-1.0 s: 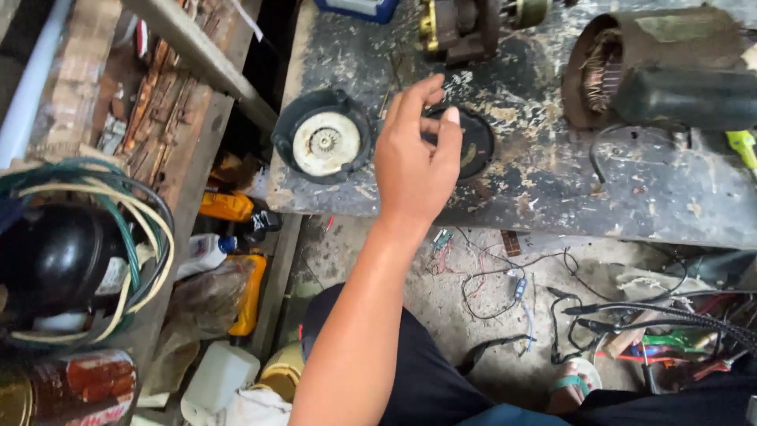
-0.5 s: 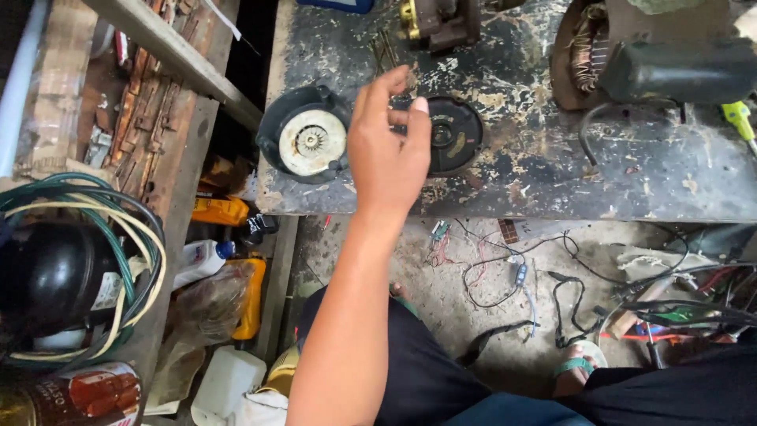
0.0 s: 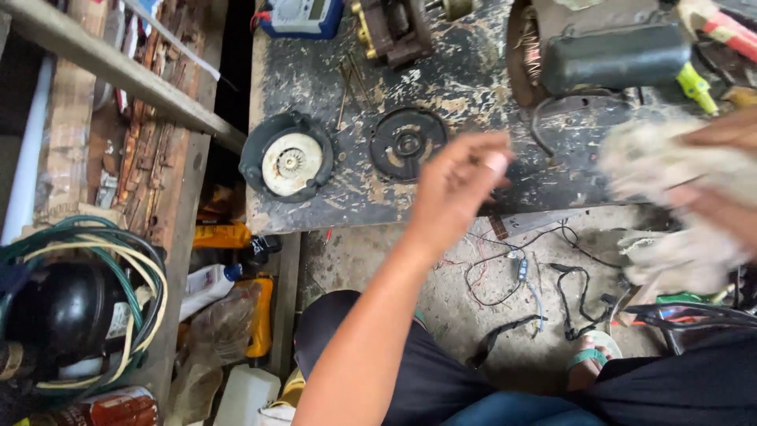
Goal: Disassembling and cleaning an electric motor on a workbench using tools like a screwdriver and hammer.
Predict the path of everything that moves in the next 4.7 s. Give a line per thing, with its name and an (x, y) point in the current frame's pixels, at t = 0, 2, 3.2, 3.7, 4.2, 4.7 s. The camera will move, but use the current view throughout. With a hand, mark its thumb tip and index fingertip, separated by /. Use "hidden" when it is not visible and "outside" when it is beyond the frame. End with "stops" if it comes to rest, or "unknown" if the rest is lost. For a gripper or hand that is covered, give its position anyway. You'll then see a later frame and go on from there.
off-white cloth rag: hidden (512, 230) (590, 236) (570, 149) (618, 241) (584, 214)
left hand: (501, 165)/(504, 137) (516, 244)/(481, 208) (581, 257)/(572, 190) (495, 219)/(456, 119) (629, 230)/(597, 181) (534, 183)/(575, 154)

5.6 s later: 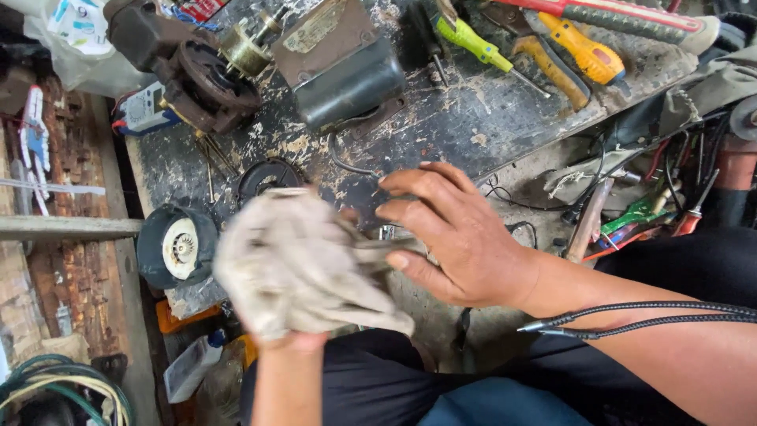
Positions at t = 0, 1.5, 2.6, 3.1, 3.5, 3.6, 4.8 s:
off-white cloth rag: (296, 266) outside (84, 285) (149, 260) stops
brown motor housing with black capacitor box: (335, 62) (335, 62) (335, 62) (335, 62) (335, 62) (335, 62) (353, 51)
left hand: (202, 285)/(219, 197) outside (73, 277)/(21, 280) (147, 190)/(88, 167) (312, 204)/(270, 142) (312, 221)/(265, 156) (356, 121)/(362, 60)
right hand: (397, 263)/(381, 217) (522, 242)/(505, 219) (484, 262)/(469, 230) (481, 240)/(468, 221) (495, 217)/(445, 208) (483, 259)/(485, 247) (497, 166)/(486, 155)

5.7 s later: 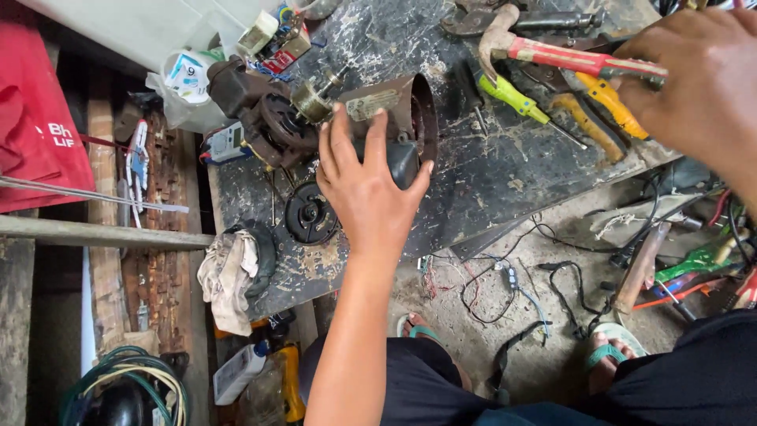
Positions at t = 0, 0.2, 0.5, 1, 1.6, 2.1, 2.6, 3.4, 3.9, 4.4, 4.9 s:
brown motor housing with black capacitor box: (393, 121) (390, 124) (381, 133) (375, 133) (369, 137) (370, 137) (372, 134) stops
lime-green screwdriver: (524, 105) (524, 105) (516, 101) (526, 108) (447, 54) (433, 100) (401, 133) (481, 118) (517, 111) (490, 91) (497, 139)
left hand: (427, 160)/(376, 114) (418, 167)/(382, 118) (410, 180)/(328, 122) (414, 166)/(294, 158) (380, 183)/(270, 140) (379, 180)/(274, 140) (380, 182)/(275, 142) (376, 186)/(283, 138) (378, 183)/(284, 139) (376, 185)/(282, 136) (384, 182)/(278, 145)
right hand: (614, 79)/(625, 53) (555, 110)/(573, 94) (526, 129)/(548, 113) (559, 115)/(573, 111) (498, 77)/(500, 65) (478, 99)/(477, 92) (447, 132)/(450, 124) unknown

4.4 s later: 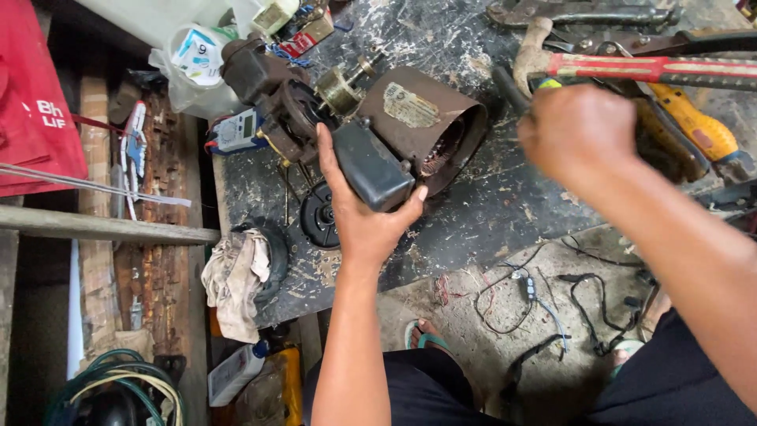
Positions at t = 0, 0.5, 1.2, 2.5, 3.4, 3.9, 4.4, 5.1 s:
brown motor housing with black capacitor box: (409, 133) (409, 131) (396, 133) (397, 129) (382, 137) (383, 143) (369, 145) (369, 147)
lime-green screwdriver: (549, 86) (572, 131) stops
black-handled screwdriver: (511, 90) hidden hidden (473, 57) (486, 86) (495, 105) (508, 65) (534, 44)
left hand: (420, 188)/(317, 126) (431, 185)/(312, 137) (402, 181)/(289, 108) (338, 155)/(315, 119) (335, 158)/(305, 123) (342, 170)/(316, 132) (334, 176)/(308, 136) (334, 175)/(312, 134)
right hand: (536, 117)/(549, 136) (554, 45)/(554, 55) (507, 67)/(503, 66) (510, 75)/(504, 65) unknown

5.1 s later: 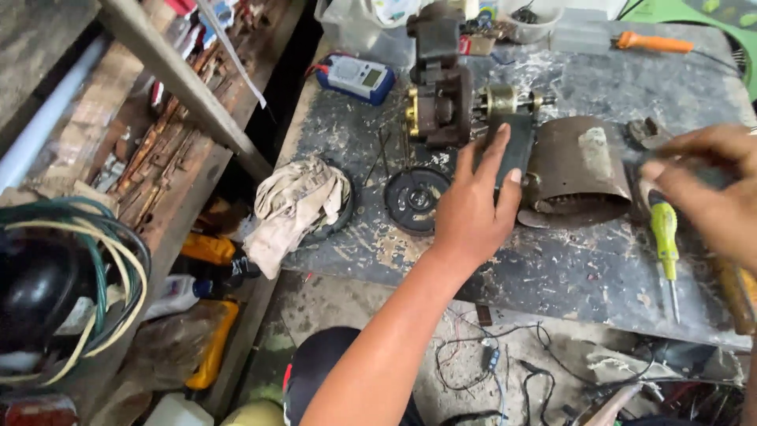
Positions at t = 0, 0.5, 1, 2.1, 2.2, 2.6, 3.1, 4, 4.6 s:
brown motor housing with black capacitor box: (564, 169) (565, 173) (567, 176) (570, 177) stops
black-handled screwdriver: (704, 174) (656, 162) hidden outside outside (751, 258) outside outside outside
left hand: (512, 173)/(503, 128) (508, 178)/(501, 134) (511, 176)/(503, 130) (521, 187)/(512, 143) (537, 198)/(519, 144) (558, 216)/(543, 176) (543, 224)/(535, 175) (555, 216)/(527, 169) (551, 218)/(531, 173)
right hand: (656, 151)/(671, 140) (602, 174)/(606, 164) (709, 126)/(695, 106) outside outside (754, 238)/outside outside outside outside

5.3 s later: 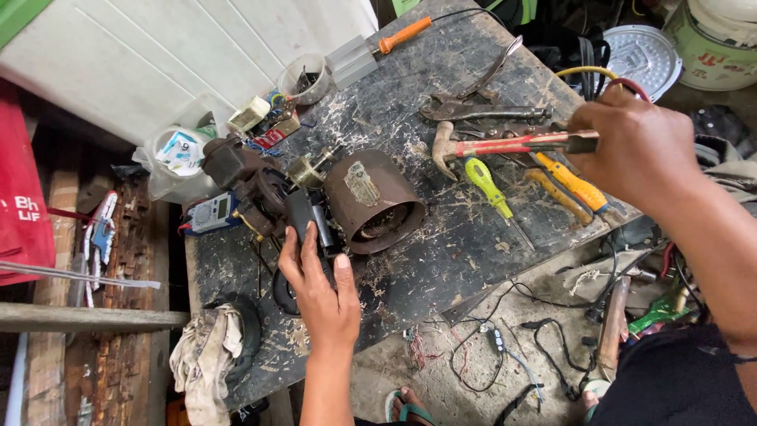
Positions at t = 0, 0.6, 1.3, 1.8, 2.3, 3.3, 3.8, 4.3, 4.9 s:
black-handled screwdriver: (576, 142) (579, 172) (507, 234) (475, 205) (478, 208) (426, 168) (424, 143) (392, 163) (460, 64)
orange screwdriver with blue cap: (577, 186) (577, 186) (516, 277) (270, 170) (286, 165) (316, 148) (308, 151) (279, 186) (252, 202)
left hand: (338, 260)/(312, 228) (340, 260)/(314, 226) (461, 282)/(468, 258) (285, 201)/(245, 183) (270, 194)/(243, 180) (275, 202)/(253, 183) (277, 200)/(254, 185) (297, 193)/(264, 180) (284, 199)/(241, 189)
right hand: (571, 145)/(569, 118) (573, 186)/(581, 167) (494, 267)/(497, 261) (468, 224)/(478, 206) (472, 221)/(466, 197) (418, 153)/(422, 149) (437, 137)/(439, 122) (369, 176)/(376, 166) (429, 90)/(435, 88)

